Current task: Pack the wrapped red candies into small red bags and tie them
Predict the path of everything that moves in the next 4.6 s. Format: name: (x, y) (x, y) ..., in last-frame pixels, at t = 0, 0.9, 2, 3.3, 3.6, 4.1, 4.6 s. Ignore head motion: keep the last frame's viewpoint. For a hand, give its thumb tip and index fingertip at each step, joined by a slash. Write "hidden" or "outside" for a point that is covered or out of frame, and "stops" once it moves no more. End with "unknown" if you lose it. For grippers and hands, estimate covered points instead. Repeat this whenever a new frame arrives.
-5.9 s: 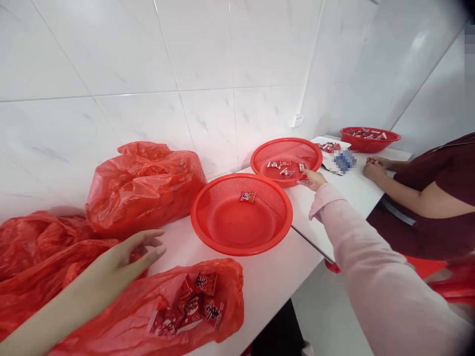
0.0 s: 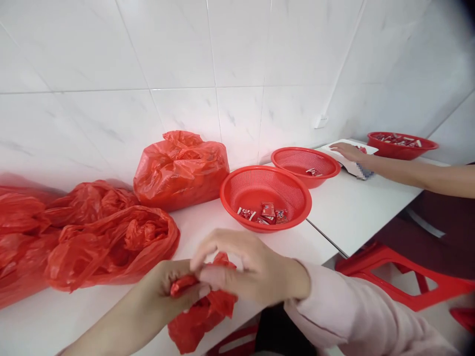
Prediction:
small red plastic bag: (202, 309) (207, 292) (210, 308) (214, 311) (215, 307) hidden hidden
small red plastic bag: hidden hidden hidden hidden hidden (122, 246) (115, 237)
left hand: (208, 290)/(208, 300) (152, 287)/(160, 317) (205, 294)/(211, 292) (216, 305)/(211, 266) (202, 299)/(211, 267) unknown
right hand: (202, 283)/(192, 278) (246, 254)/(249, 262) (211, 273)/(201, 278) (212, 293)/(204, 280) (214, 293)/(206, 275) (132, 249)/(127, 238) (123, 221)/(132, 212)

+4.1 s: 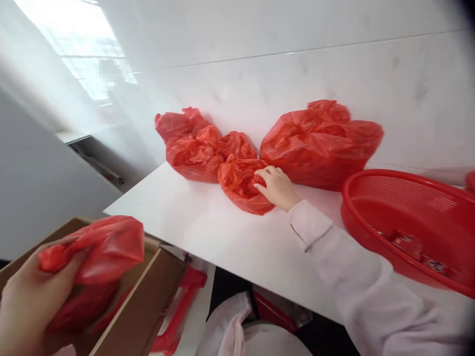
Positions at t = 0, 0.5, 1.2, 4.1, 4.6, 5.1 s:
small red plastic bag: (252, 180) (261, 171) (320, 235) hidden (354, 265) (338, 254)
handful of wrapped red candies: (416, 250) (416, 250) (416, 250) (395, 244) (450, 223) (340, 251)
right hand: (257, 186)/(256, 177) (271, 163)/(277, 159) (387, 250)/(378, 253) (392, 258)/(387, 233) (447, 228)/(432, 209) (366, 240)/(347, 231)

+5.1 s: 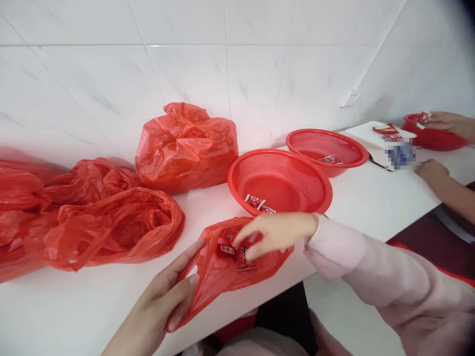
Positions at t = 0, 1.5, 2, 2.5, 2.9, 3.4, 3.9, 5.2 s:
small red plastic bag: (234, 259) (230, 259) (230, 259) (230, 259) (230, 259) (222, 260) (225, 302) (205, 281)
red plastic colander basket: (280, 185) (280, 185) (296, 168) (325, 150) stops
red plastic colander basket: (327, 151) (332, 152) (319, 162) (304, 173) (290, 183) stops
handful of wrapped red candies: (237, 251) (229, 256) (229, 256) (229, 256) (229, 256) (229, 256) hidden hidden
handful of wrapped red candies: (331, 159) (331, 159) (315, 171) (301, 181) (292, 188) stops
left hand: (201, 267)/(200, 242) (207, 227)/(204, 207) (278, 189)/(276, 182) (264, 191)/(261, 172) (191, 259)/(179, 231) (157, 285)/(158, 291) (232, 257)/(230, 226) (187, 243)/(210, 232)
right hand: (242, 235)/(234, 230) (336, 167)/(341, 167) unknown

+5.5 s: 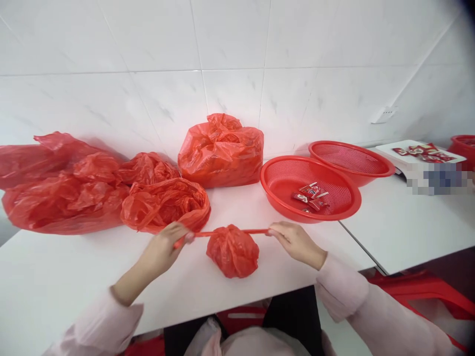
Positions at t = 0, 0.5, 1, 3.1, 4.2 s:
small red plastic bag: (233, 251) (240, 275) (233, 264) hidden hidden
small red plastic bag: hidden hidden hidden (174, 199) (244, 240)
left hand: (197, 239)/(200, 247) (241, 246)/(243, 254) (230, 256)/(234, 253) (80, 289)/(77, 251) (210, 233)/(207, 242)
right hand: (267, 235)/(265, 243) (230, 228)/(231, 235) (254, 264)/(253, 266) (186, 192)/(186, 188) (305, 206)/(313, 216)

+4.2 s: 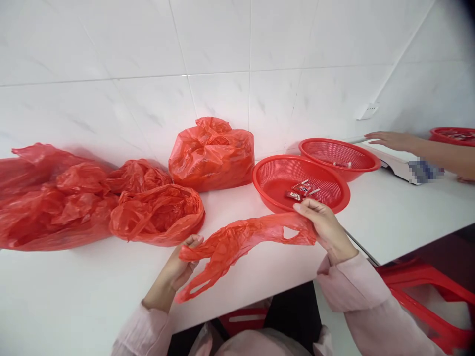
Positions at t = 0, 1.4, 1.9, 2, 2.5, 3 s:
small red plastic bag: (237, 242) (261, 246) (253, 239) (259, 244) (263, 277) (273, 260)
handful of wrapped red candies: (304, 191) (304, 191) (304, 191) (304, 191) (300, 196) (298, 179)
left hand: (203, 238)/(201, 248) (230, 245)/(228, 247) (224, 236)/(228, 229) (234, 236)/(233, 238) (225, 260)/(240, 240) (238, 243)/(244, 221)
right hand: (296, 204)/(304, 214) (247, 255)/(238, 246) (263, 260)/(256, 242) (263, 269)/(251, 254) (297, 203)/(292, 187) (297, 187)/(292, 185)

